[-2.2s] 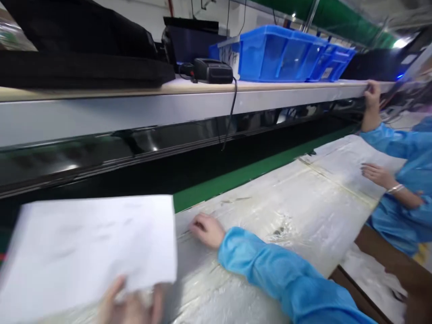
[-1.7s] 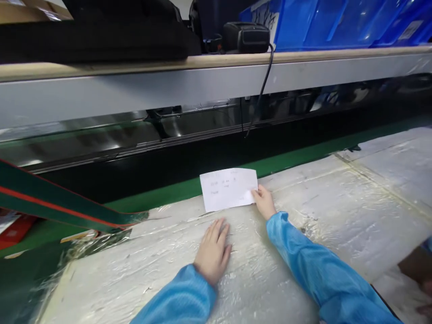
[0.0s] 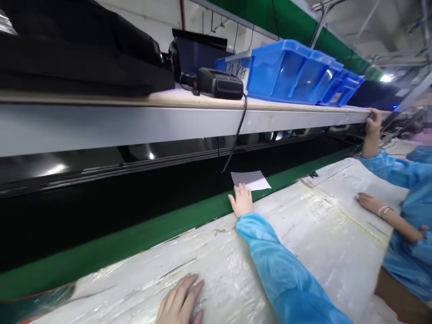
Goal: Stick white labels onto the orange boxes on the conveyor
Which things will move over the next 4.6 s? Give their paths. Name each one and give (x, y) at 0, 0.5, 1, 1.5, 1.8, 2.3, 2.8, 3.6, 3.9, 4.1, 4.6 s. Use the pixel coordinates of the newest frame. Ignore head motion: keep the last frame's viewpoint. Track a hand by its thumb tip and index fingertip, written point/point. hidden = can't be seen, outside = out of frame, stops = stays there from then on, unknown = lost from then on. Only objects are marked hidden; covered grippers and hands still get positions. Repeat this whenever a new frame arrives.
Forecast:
white paper sheet: (250, 181) (261, 183) (261, 183) hidden hidden hidden hidden hidden hidden hidden hidden
orange box: outside outside outside outside outside outside outside outside outside outside (10, 255)
white barcode label: hidden hidden hidden hidden hidden hidden hidden hidden (71, 248) (129, 220) (179, 239)
left hand: (194, 303)/(201, 283) (153, 262)/(154, 248) (160, 262)/(163, 251) (168, 266)/(165, 254) (166, 268)/(165, 254) (145, 264)/(151, 251) (55, 252)/(4, 256) unknown
right hand: (231, 194)/(236, 185) (164, 251)/(167, 226) (171, 252)/(164, 238) (172, 256)/(167, 246) (170, 259)/(165, 251) (168, 259)/(164, 249) (165, 259)/(163, 249) unknown

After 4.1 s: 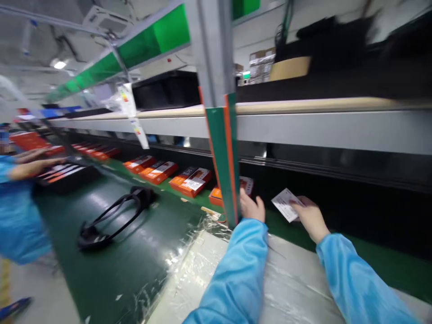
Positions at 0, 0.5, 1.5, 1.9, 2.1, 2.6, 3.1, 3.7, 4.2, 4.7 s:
orange box: (229, 192) (253, 190) (249, 191) (248, 192) (248, 191) (267, 191) (297, 204) (328, 213) stops
orange box: (191, 181) (191, 181) (191, 181) (191, 181) (191, 181) (191, 181) (191, 181) (191, 181) (191, 181) (241, 188)
white barcode label: (287, 204) (310, 247) (300, 246) (301, 247) (302, 247) (313, 244) (326, 223) (317, 212) (337, 219) (337, 219)
right hand: (289, 201)/(289, 201) (363, 271)/(358, 264) (367, 271)/(359, 263) (369, 273)/(360, 264) (369, 272)/(361, 264) (378, 272)/(369, 263) (376, 239)/(366, 227) (342, 231)/(347, 217) (278, 215)/(274, 213) (254, 193)/(255, 196)

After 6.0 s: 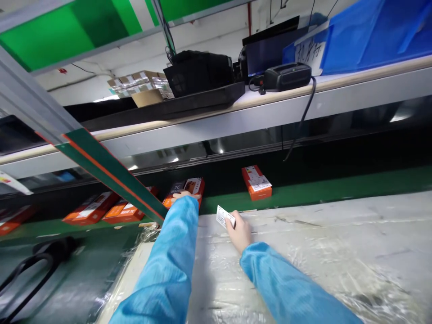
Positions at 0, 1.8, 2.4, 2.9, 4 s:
orange box: (186, 191) (198, 190) (213, 187) (275, 178) (275, 178)
orange box: (128, 210) (128, 210) (128, 210) (128, 210) (173, 192)
white barcode label: (225, 217) (239, 205) (249, 198) (228, 192) (275, 180)
left hand: (201, 195)/(182, 193) (204, 196)/(195, 189) (227, 202)/(226, 189) (219, 204)/(222, 202) (191, 193)/(180, 194)
right hand: (229, 219)/(229, 220) (241, 207)/(243, 211) (256, 198)/(257, 200) (237, 188)/(243, 187) (223, 212)/(220, 206)

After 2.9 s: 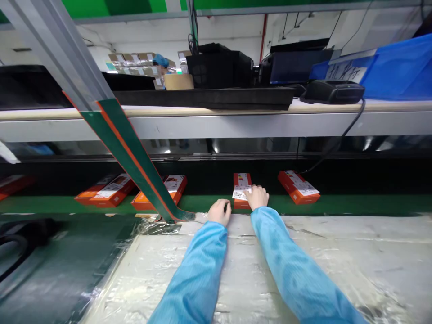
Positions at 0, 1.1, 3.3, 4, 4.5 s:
orange box: (161, 193) (180, 184) (197, 187) (222, 183) (243, 188)
white barcode label: (241, 193) (305, 189) stops
white barcode label: hidden hidden (227, 201) (236, 197) (247, 193)
left hand: (227, 203)/(229, 202) (195, 188)/(184, 188) (198, 198)/(185, 190) (219, 195)/(215, 185) (226, 201)/(226, 196)
right hand: (245, 189)/(250, 190) (233, 212)/(230, 205) (239, 201)/(236, 200) (249, 200)/(247, 201) (257, 194)/(263, 188)

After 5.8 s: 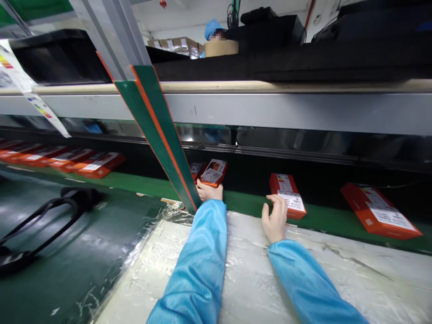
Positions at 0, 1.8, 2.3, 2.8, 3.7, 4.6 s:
orange box: (211, 174) (216, 173) (223, 177) (226, 179) (251, 180) (282, 192)
white barcode label: hidden (264, 223) (266, 223) (269, 224) (282, 214) (283, 198)
left hand: (219, 183)/(198, 180) (216, 180)/(206, 169) (223, 182)/(213, 173) (230, 186)/(218, 178) (260, 201)/(257, 187) (258, 201)/(261, 198)
right hand: (268, 204)/(267, 198) (274, 218)/(274, 221) (276, 222)/(272, 207) (276, 224)/(272, 212) (291, 217)/(295, 209) (295, 197)/(299, 192)

